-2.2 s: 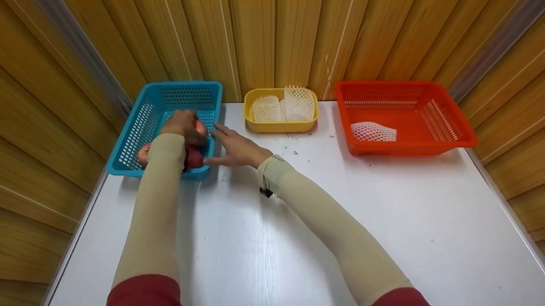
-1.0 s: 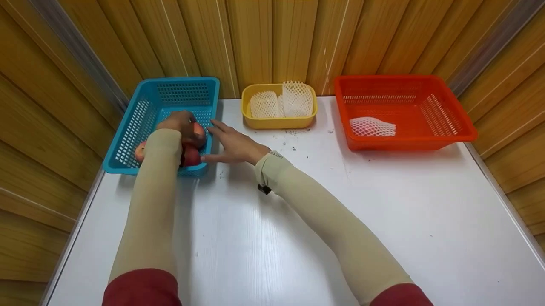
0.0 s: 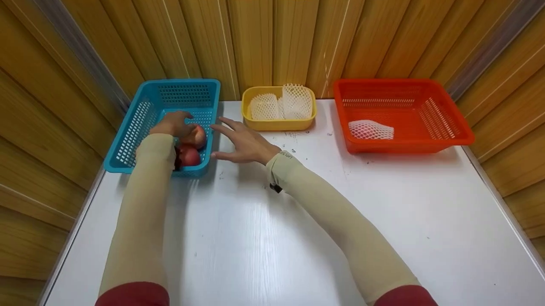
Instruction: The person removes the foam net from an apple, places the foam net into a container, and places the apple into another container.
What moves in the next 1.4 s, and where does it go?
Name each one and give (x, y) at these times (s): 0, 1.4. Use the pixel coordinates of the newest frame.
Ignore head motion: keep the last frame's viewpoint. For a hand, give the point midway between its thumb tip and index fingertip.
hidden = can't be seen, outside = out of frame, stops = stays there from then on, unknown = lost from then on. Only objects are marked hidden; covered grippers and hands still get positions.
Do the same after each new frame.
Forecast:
left hand: (200, 126) (239, 103)
right hand: (216, 143) (300, 109)

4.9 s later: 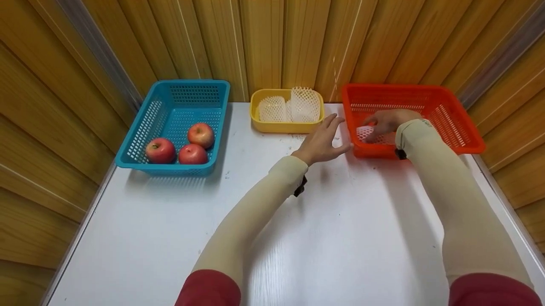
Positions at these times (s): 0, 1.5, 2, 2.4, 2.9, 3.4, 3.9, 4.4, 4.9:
red apple: (370, 134) (372, 134) (370, 134) (369, 134) (369, 133) (375, 130) (379, 124) (382, 122) (385, 119)
white foam net: (372, 134) (372, 134) (370, 134) (369, 134) (368, 133) (373, 130) (378, 125) (382, 124) (385, 121)
left hand: (354, 135) (366, 138) (366, 139) (366, 139) (366, 138) (366, 139) (365, 138) (361, 134) (346, 127)
right hand: (367, 137) (371, 137) (370, 137) (370, 137) (368, 137) (372, 133) (378, 123) (382, 122) (383, 119)

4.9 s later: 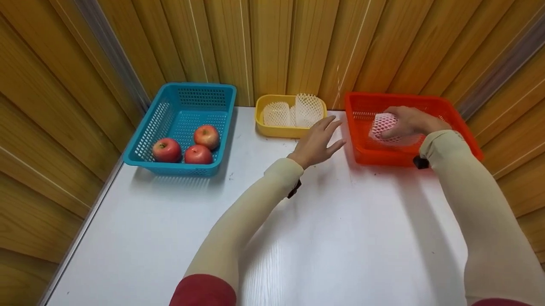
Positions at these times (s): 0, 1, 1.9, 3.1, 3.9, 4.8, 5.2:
red apple: (387, 127) (378, 119) (369, 116) (324, 126) (301, 134) (288, 145) (283, 148)
white foam net: (387, 128) (378, 121) (367, 117) (323, 126) (301, 135) (287, 145) (283, 149)
left hand: (348, 134) (288, 132) (274, 134) unknown
right hand: (385, 127) (377, 122) (368, 119) (323, 129) (301, 138) (287, 148) (283, 151)

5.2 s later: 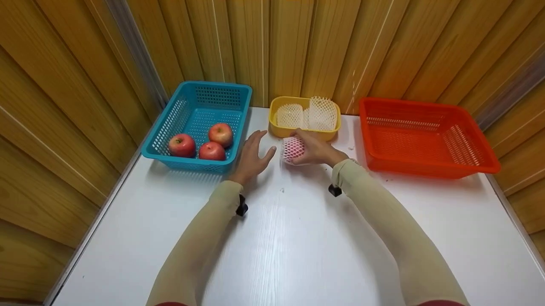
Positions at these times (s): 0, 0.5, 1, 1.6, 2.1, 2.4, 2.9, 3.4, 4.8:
white foam net: (295, 150) (293, 153) (293, 153) (293, 153) (295, 152) (297, 152) (302, 152) stops
left hand: (275, 142) (275, 142) (274, 142) (279, 149) (288, 152) (289, 151) (297, 152) stops
right hand: (294, 153) (293, 154) (292, 155) (293, 155) (296, 153) (301, 153) (304, 154) (309, 156) (311, 155)

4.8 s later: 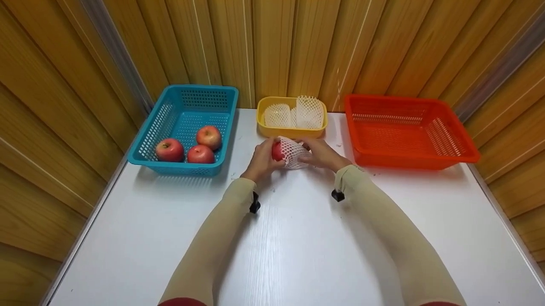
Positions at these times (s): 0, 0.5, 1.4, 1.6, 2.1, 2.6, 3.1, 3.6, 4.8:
red apple: (284, 151) (278, 152) (265, 155) stops
white foam net: (294, 153) (293, 152) (292, 148) (292, 148) (295, 137) (296, 125) (291, 119) (284, 110) (279, 100)
left hand: (288, 153) (285, 153) (269, 156) (270, 156) (271, 155) stops
right hand: (300, 154) (302, 150) (306, 142) (305, 142) (308, 134) (307, 121) (301, 114) (296, 110) (289, 103)

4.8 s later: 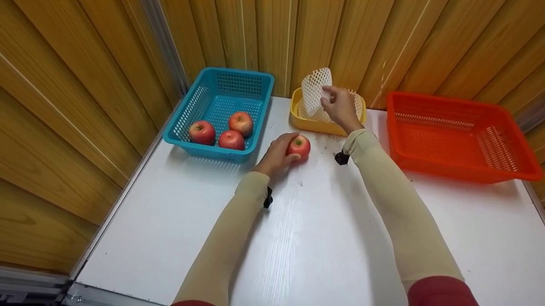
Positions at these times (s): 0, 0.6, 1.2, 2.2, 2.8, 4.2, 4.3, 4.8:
red apple: (298, 148) (299, 147) (298, 147) (298, 147) (298, 147) (299, 139) (298, 138) (290, 127)
white foam net: (316, 91) (314, 97) (316, 101) stops
left hand: (304, 146) (304, 146) (304, 146) (304, 146) (305, 147) (310, 143) (308, 141) (299, 131)
right hand: (326, 96) (322, 103) (323, 109) (313, 121) stops

